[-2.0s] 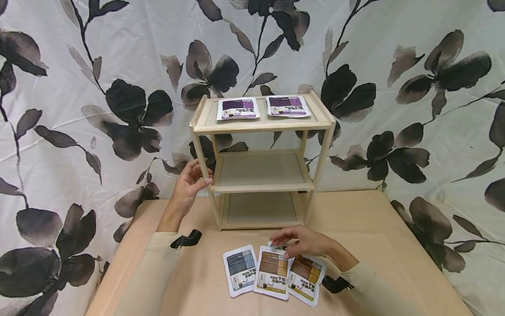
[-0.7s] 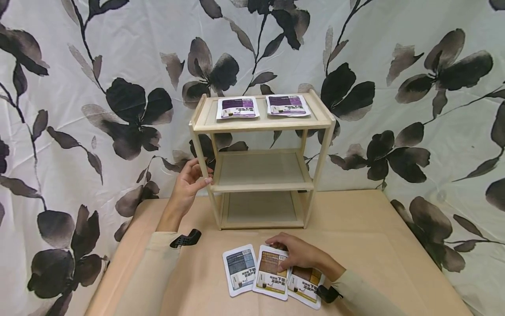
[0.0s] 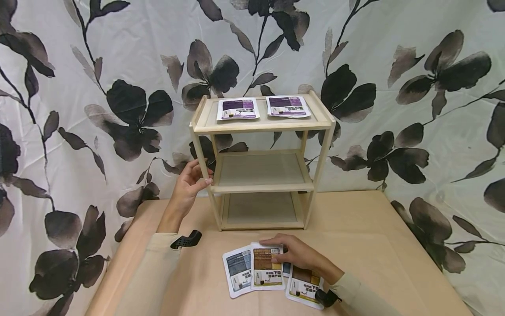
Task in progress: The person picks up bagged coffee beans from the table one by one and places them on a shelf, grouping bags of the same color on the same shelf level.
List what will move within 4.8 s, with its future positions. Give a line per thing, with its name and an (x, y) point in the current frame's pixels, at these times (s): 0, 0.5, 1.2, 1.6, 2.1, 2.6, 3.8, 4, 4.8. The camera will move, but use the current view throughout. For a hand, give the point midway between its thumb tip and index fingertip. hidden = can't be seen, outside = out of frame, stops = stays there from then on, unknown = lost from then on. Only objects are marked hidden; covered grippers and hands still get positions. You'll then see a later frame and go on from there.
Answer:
brown and yellow coffee bag: (267, 267) (267, 266) (266, 270) (266, 273) (267, 265) (267, 250) (267, 213) (267, 206) (270, 181)
right hand: (272, 252) (273, 254) (269, 260) (268, 261) (270, 252) (275, 238) (279, 200) (280, 194) (283, 169)

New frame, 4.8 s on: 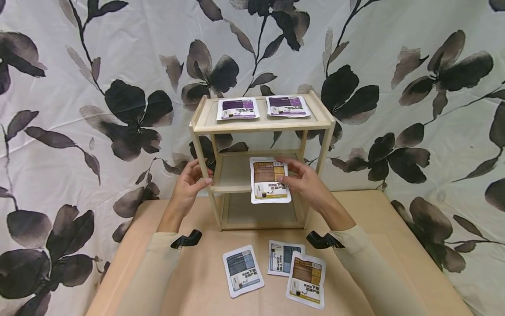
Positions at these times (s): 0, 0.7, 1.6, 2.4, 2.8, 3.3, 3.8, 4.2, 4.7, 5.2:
brown and yellow coffee bag: (270, 180) (272, 169) (278, 166) stops
right hand: (283, 169) (285, 157) (292, 156) (287, 162) (279, 183) (281, 206) (292, 220) (296, 233) (305, 253) (314, 263)

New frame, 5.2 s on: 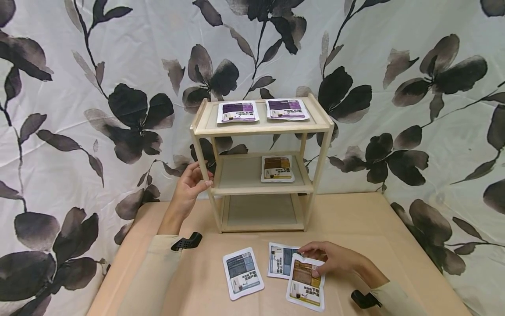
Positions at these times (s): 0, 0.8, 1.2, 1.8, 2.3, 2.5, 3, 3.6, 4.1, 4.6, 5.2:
brown and yellow coffee bag: (305, 282) (301, 278) (300, 276) (295, 272) (292, 267) (289, 263) (286, 258) (280, 243) (273, 233) (269, 224) (265, 204)
right hand: (312, 263) (309, 269) (305, 265) (300, 260) (297, 253) (295, 254) (293, 248) (290, 234) (283, 225) (280, 216) (277, 196)

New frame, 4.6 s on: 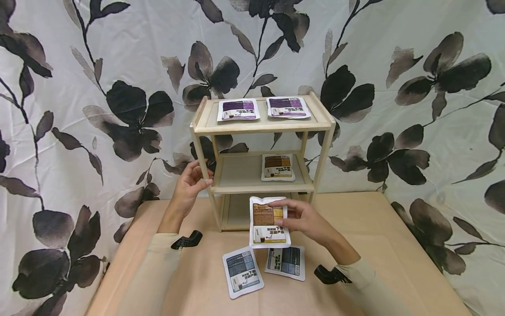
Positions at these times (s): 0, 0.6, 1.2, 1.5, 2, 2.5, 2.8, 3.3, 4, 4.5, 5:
brown and yellow coffee bag: (269, 222) (265, 203) (257, 184) (254, 180) (250, 171) (246, 166) (245, 165) (244, 166) stops
right hand: (280, 215) (277, 195) (270, 177) (267, 172) (261, 163) (257, 156) (255, 156) (255, 157) (259, 158) (261, 176) (255, 207)

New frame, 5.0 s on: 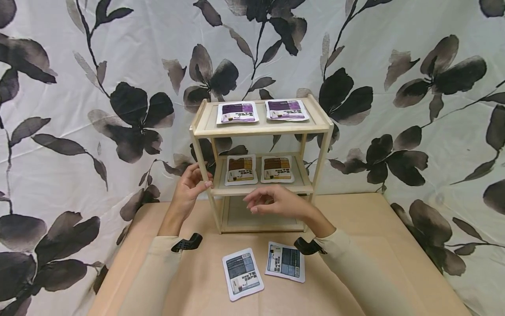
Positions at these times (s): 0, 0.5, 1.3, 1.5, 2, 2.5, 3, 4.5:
blue-gray coffee bag: (243, 274) (243, 274) (243, 274) (243, 274) (243, 275) (242, 277) (242, 277) (252, 258)
right hand: (254, 207) (257, 222) (255, 237) (255, 240) (250, 255) (250, 262) (248, 262) (259, 247)

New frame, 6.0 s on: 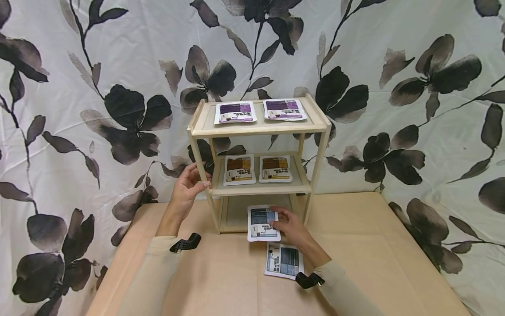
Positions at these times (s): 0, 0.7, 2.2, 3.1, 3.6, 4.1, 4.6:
blue-gray coffee bag: (264, 223) (267, 215) (273, 209) stops
right hand: (276, 216) (280, 208) (290, 205) (293, 209) (289, 205) (285, 210) (279, 227)

